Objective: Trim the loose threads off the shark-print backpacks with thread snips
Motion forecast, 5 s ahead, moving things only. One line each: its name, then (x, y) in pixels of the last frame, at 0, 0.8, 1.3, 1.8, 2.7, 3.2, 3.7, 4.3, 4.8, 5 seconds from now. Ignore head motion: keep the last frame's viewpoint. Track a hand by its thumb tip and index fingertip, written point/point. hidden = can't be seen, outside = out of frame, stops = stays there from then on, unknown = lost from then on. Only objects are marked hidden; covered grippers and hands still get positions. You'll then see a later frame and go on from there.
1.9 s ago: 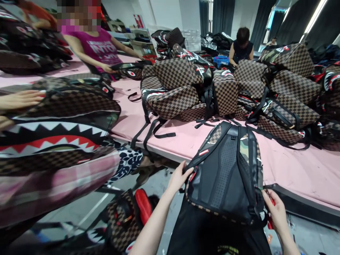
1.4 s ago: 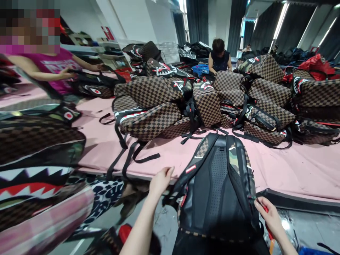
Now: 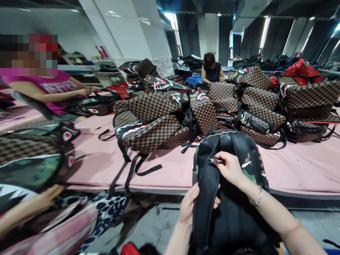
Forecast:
checkered shark-print backpack: (229, 193) (229, 201) (232, 190) (231, 192) (227, 189) (231, 186) (233, 185) (235, 183) (230, 178) (231, 175)
red thread snips: (218, 161) (223, 179) (223, 178) (222, 166) (227, 177) (222, 188) (224, 174) (255, 167) (266, 166) (275, 178)
left hand: (202, 189)/(211, 184) (196, 199)/(207, 194) (203, 170)/(205, 169) (202, 168)/(204, 170) (202, 165)/(202, 167) (202, 165)/(203, 167) (208, 172)/(207, 170) (211, 190)/(212, 184) (194, 163)/(194, 161) (195, 164)/(198, 162)
right hand: (213, 160)/(215, 162) (211, 165)/(219, 167) (211, 165)/(218, 168) (222, 167)/(220, 164) (220, 170)/(220, 167) (215, 177)/(219, 183) (216, 173)/(217, 169) (254, 163)/(251, 166) (256, 166)/(255, 158) (262, 174)/(264, 164)

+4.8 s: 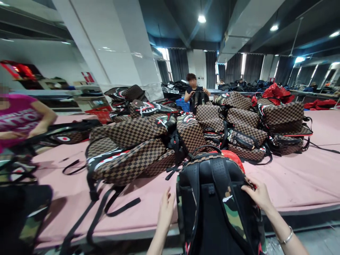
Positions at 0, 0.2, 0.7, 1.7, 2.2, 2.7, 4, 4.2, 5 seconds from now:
checkered shark-print backpack: (218, 205) (218, 202) (204, 178) (196, 170) (195, 170) (193, 170) (221, 173) stops
red thread snips: (252, 186) (261, 198) (241, 187) (201, 163) (196, 163) (188, 187) (243, 152) (242, 152) (230, 147)
left hand: (178, 193)/(179, 189) (179, 194)/(183, 191) (162, 151)/(162, 143) (183, 145)/(181, 151) (183, 146)/(181, 152) (164, 128)/(170, 126) (209, 158)/(212, 153) (212, 141)/(215, 136) (213, 140)/(211, 144)
right hand: (242, 187)/(242, 179) (248, 196)/(249, 184) (224, 207)/(228, 192) (199, 165)/(199, 161) (192, 162)/(191, 160) (189, 190)/(192, 180) (240, 151)/(235, 147) (239, 152)/(234, 149) (225, 150)/(227, 147)

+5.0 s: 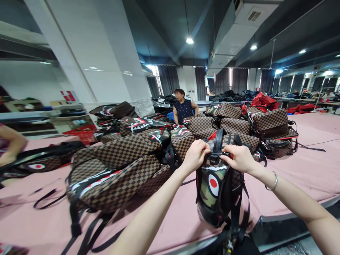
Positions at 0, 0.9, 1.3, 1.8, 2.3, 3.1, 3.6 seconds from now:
checkered shark-print backpack: (219, 178) (220, 170) (222, 172) (218, 177) (219, 178) (221, 176) (221, 177)
red thread snips: (226, 154) (235, 163) (240, 167) (234, 166) (235, 169) (231, 180) (231, 181)
left hand: (209, 149)/(208, 153) (225, 184)/(216, 184) (221, 175)/(219, 179) (214, 181)/(212, 189) (220, 174)/(215, 181) stops

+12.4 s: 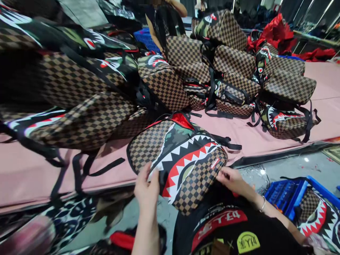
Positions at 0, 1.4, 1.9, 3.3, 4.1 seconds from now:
red thread snips: hidden (231, 165) (231, 163) (238, 161) (231, 152)
left hand: (158, 170)/(153, 164) (220, 154)/(219, 157) (217, 151)/(217, 155) (208, 151)/(209, 154) (212, 168)/(213, 168)
right hand: (217, 180)/(219, 182) (226, 165)/(228, 165) (227, 163)/(228, 165) (229, 156)/(228, 155) (226, 152)/(225, 153)

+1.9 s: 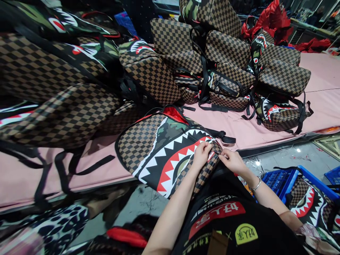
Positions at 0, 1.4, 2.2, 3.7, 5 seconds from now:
checkered shark-print backpack: (169, 154) (169, 154) (167, 154) (164, 157) (162, 160)
red thread snips: (224, 156) (232, 154) (224, 146) (213, 154) (213, 165)
left hand: (210, 145)/(210, 148) (201, 145)/(202, 148) (205, 162)/(207, 162) (203, 163)/(205, 163) (198, 162)/(200, 163)
right hand: (220, 156)/(221, 158) (222, 150)/(221, 149) (220, 145)/(218, 146) (211, 156)/(211, 155) (211, 166)/(213, 165)

